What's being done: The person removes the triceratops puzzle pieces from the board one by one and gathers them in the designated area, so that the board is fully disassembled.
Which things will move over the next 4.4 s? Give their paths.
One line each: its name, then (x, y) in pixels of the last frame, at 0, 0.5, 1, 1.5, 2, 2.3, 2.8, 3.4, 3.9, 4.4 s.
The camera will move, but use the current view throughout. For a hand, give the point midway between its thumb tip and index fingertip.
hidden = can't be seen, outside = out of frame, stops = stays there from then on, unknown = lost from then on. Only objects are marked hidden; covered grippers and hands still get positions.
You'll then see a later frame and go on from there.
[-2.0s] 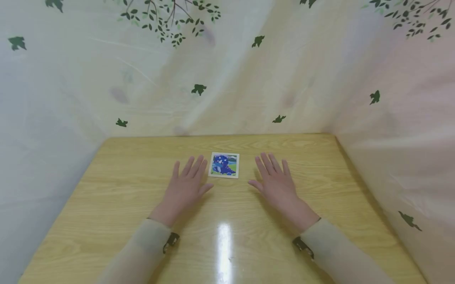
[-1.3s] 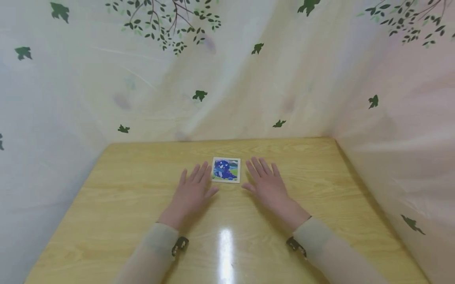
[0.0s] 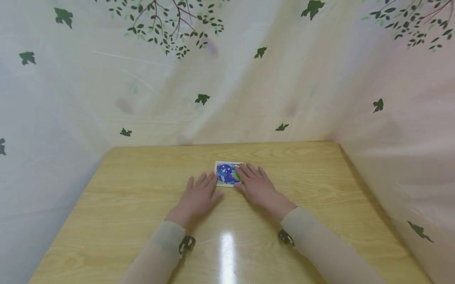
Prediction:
left hand: (221, 184) (222, 190) (221, 195) (221, 196) unknown
right hand: (236, 176) (236, 181) (237, 185) (226, 175) (225, 176) (225, 176) (224, 176) (222, 175) (221, 176) (223, 172)

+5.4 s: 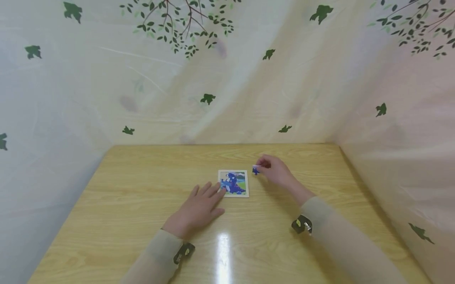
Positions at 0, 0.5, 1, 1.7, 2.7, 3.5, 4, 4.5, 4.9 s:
dark blue edge puzzle piece: (232, 176) (232, 176) (232, 176) (232, 176) (232, 176) (232, 176) (232, 175) (232, 174) (240, 167)
right hand: (256, 167) (261, 170) (261, 171) (260, 172) (236, 170) (228, 176) (229, 175) (231, 171) (241, 164)

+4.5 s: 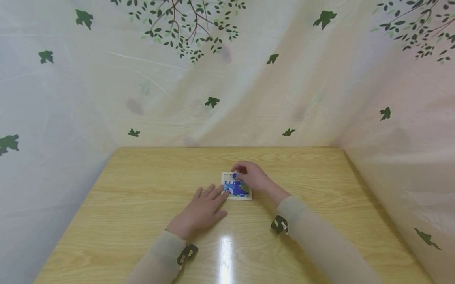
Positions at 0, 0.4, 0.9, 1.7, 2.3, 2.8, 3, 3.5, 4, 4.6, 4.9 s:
dark blue edge puzzle piece: (235, 176) (244, 170) (266, 170) (273, 176) stops
right hand: (234, 173) (245, 166) (266, 168) (273, 173) (273, 174) (273, 174) (273, 174) (273, 174) (258, 170) (244, 179) (243, 182)

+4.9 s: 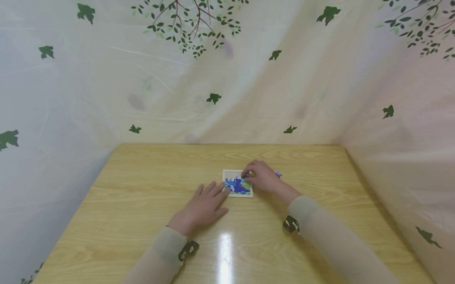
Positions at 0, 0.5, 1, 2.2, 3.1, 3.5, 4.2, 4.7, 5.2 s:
green and sky-blue corner puzzle piece: (245, 175) (245, 175) (246, 173) (289, 171) stops
right hand: (244, 178) (244, 179) (245, 173) (287, 169) (285, 172) (285, 173) (285, 172) (282, 164) (255, 165)

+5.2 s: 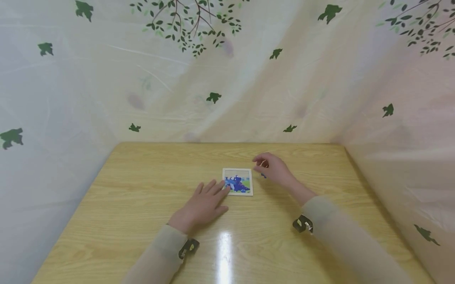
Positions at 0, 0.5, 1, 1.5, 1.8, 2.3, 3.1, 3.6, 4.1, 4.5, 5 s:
light blue edge puzzle piece: (230, 181) (230, 181) (230, 181) (229, 181) (229, 181) (229, 180) (231, 174) (247, 168) (264, 175) (265, 181) (265, 182)
right hand: (255, 164) (234, 173) (231, 177) (232, 179) (232, 179) (232, 179) (234, 173) (251, 167) (266, 173) (269, 178) (269, 181)

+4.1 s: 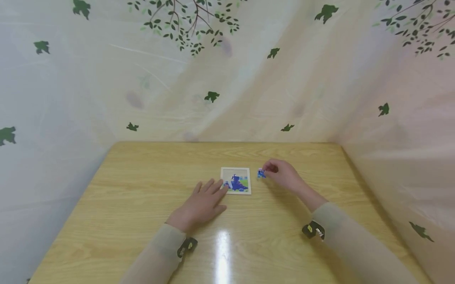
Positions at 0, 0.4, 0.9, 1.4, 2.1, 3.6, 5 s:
right hand: (264, 172) (267, 177) (266, 180) (267, 180) (266, 175) (235, 176) (236, 178)

